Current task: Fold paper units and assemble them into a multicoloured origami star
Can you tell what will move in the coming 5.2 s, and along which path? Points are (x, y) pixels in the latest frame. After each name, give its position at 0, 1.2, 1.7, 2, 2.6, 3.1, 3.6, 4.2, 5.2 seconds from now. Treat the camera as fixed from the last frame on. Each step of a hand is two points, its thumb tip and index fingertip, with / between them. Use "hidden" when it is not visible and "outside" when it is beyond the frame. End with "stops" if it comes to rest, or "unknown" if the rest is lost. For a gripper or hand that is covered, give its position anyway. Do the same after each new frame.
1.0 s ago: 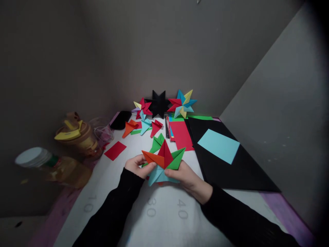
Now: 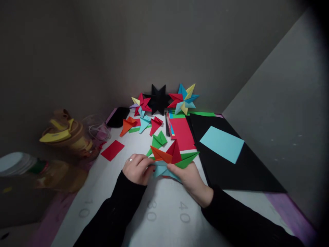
left hand: (152, 164)/(153, 162) (155, 166)/(151, 165) (152, 165)/(152, 161) (152, 166)/(151, 163) (152, 169)/(148, 166) (149, 165)/(149, 161) (147, 163)/(149, 162) (150, 166)/(156, 163) (152, 169)/(159, 166)

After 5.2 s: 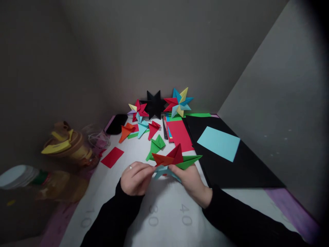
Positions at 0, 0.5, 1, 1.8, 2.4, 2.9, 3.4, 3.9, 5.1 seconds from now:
partly assembled multicoloured origami star: (172, 163) (173, 164) (172, 163) (169, 164) (165, 166) (163, 171) stops
left hand: (150, 173)/(157, 169) (153, 179)/(156, 181) (155, 177)/(161, 167) (147, 167)/(149, 165) (151, 166)/(148, 173) (157, 173)/(147, 163) (154, 169)/(144, 166) (156, 171)/(145, 167) (151, 168)/(151, 168)
right hand: (170, 165)/(170, 154) (170, 165)/(169, 160) (170, 166)/(170, 157) (168, 166)/(166, 157) (164, 169)/(161, 166) (163, 174)/(158, 168) (163, 175)/(160, 175) (163, 176)/(159, 171) (163, 174)/(161, 175)

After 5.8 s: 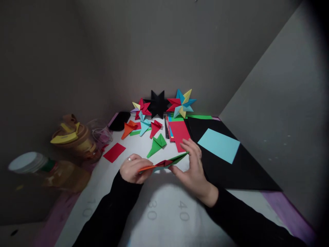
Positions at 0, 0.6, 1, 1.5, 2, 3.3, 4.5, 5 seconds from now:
partly assembled multicoloured origami star: (164, 165) (162, 172) (169, 159) (164, 166) (157, 181) (160, 180) (175, 150) (175, 149)
left hand: (150, 168)/(153, 166) (153, 169)/(154, 168) (153, 163)/(147, 150) (157, 163)/(156, 164) (153, 173)/(151, 173) (156, 174)/(153, 175) unknown
right hand: (173, 164)/(182, 144) (163, 175)/(158, 162) (170, 160)/(169, 151) (168, 166)/(163, 154) (172, 182)/(159, 172) (163, 181)/(159, 180) (180, 152)/(175, 149) (180, 151)/(174, 149)

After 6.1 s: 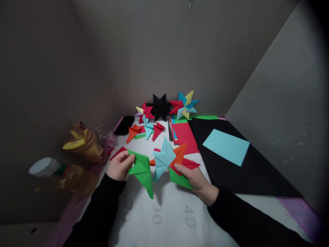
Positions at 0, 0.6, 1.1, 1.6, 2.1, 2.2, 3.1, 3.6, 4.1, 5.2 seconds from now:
partly assembled multicoloured origami star: (172, 164) (172, 165) (171, 166) (170, 170) (170, 171) (169, 171) (155, 163) (160, 168) stops
green folded paper unit: (142, 170) (146, 165) (147, 166) (154, 170) (156, 172) (156, 171) (145, 169) (150, 171) (146, 171) (151, 170)
left hand: (137, 156)/(134, 159) (141, 158)/(137, 160) (142, 158)/(138, 161) (149, 161)/(143, 164) (150, 161)/(145, 165) (150, 161)/(146, 165) (139, 155)/(133, 162) (145, 158)/(140, 166) (143, 156)/(138, 166) (151, 161)/(144, 159)
right hand: (176, 163)/(173, 159) (175, 167)/(172, 164) (173, 168)/(170, 165) (172, 172)/(167, 169) (172, 173)/(167, 170) (171, 173)/(166, 169) (177, 172)/(173, 152) (171, 181)/(161, 166) (170, 185)/(160, 167) (170, 188)/(160, 171)

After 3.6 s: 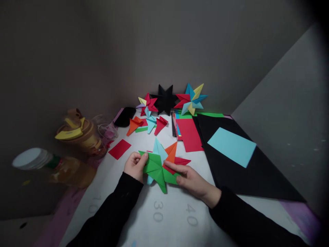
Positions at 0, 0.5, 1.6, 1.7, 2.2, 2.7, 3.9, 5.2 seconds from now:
partly assembled multicoloured origami star: (164, 165) (163, 166) (165, 164) (165, 165) (163, 165) (165, 164) (164, 165) (161, 175)
green folded paper unit: (155, 169) (152, 168) (156, 168) (156, 169) (155, 169) (156, 169) (155, 170) (151, 184)
left hand: (148, 153)/(141, 160) (146, 151)/(140, 160) (154, 157)/(146, 154) (157, 159)/(149, 153) (156, 158)/(151, 155) (147, 153)/(139, 145) (144, 150)/(142, 151) (148, 155)/(145, 156)
right hand: (176, 179)/(165, 162) (175, 183)/(163, 164) (175, 187)/(163, 167) (175, 188)/(163, 168) (177, 188)/(164, 166) (176, 183)/(164, 166) (176, 185)/(163, 168) (179, 196)/(160, 179)

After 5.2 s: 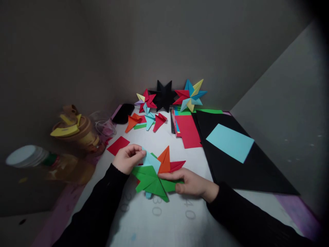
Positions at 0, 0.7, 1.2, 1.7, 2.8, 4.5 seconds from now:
partly assembled multicoloured origami star: (159, 172) (159, 170) (160, 168) (164, 160) (166, 156) (163, 162)
green folded paper unit: (150, 180) (151, 180) (152, 178) (155, 166) (156, 159) (153, 166)
left hand: (147, 152)/(143, 153) (150, 154)/(147, 155) (147, 151)/(145, 149) (147, 157)/(147, 150) (140, 146)/(135, 142) (156, 157)/(146, 149)
right hand: (177, 191)/(158, 175) (178, 188)/(159, 174) (177, 183)/(161, 167) (174, 179)/(164, 159) (173, 176)/(166, 153) (171, 183)/(161, 167)

